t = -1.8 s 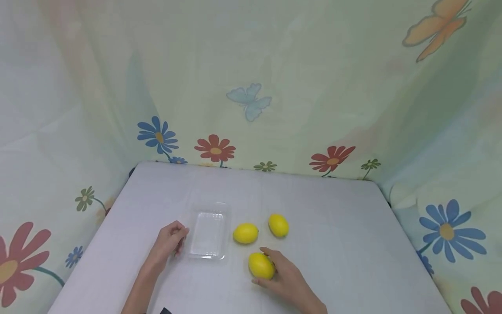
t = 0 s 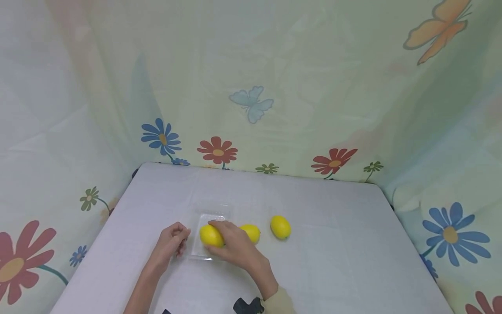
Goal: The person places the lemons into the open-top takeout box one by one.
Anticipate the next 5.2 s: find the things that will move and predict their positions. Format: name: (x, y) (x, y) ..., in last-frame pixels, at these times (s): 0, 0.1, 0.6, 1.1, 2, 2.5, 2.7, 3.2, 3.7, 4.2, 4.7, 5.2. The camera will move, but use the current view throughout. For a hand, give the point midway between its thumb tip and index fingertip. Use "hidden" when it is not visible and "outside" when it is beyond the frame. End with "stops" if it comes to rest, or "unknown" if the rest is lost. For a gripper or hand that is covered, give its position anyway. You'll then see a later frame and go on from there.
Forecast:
yellow lemon: (213, 236) (210, 237) (198, 241) stops
yellow lemon: (249, 234) (249, 234) (249, 234) (249, 234) (249, 234) (249, 234) (243, 233) (243, 234) (245, 234) (240, 226) (219, 220) (207, 216)
right hand: (218, 234) (216, 235) (205, 239) (206, 239) (249, 229) (249, 234) (250, 234) (251, 234) (253, 233) (246, 226) (224, 220) (213, 214)

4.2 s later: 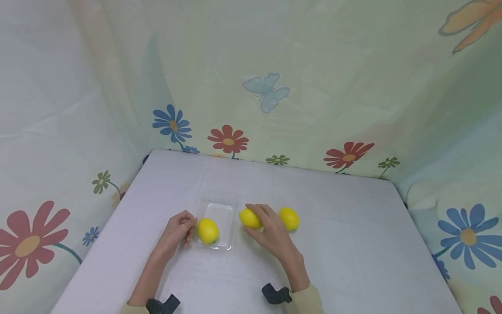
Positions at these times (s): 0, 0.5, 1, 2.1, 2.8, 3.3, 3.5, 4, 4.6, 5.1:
yellow lemon: (251, 218) (229, 211) (217, 206) (215, 211) stops
yellow lemon: (289, 219) (289, 219) (289, 219) (289, 219) (289, 219) (289, 219) (289, 219) (287, 218) (272, 219) (231, 221)
right hand: (256, 218) (234, 211) (222, 204) (227, 211) (258, 222) (286, 212) (290, 211) (292, 214) (275, 215) (235, 219)

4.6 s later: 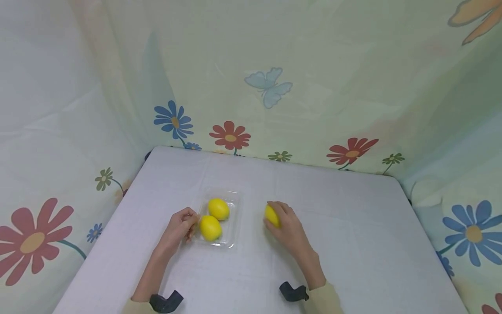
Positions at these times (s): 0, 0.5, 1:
yellow lemon: (274, 216) (233, 218) (223, 216)
right hand: (277, 212) (237, 216) (226, 216)

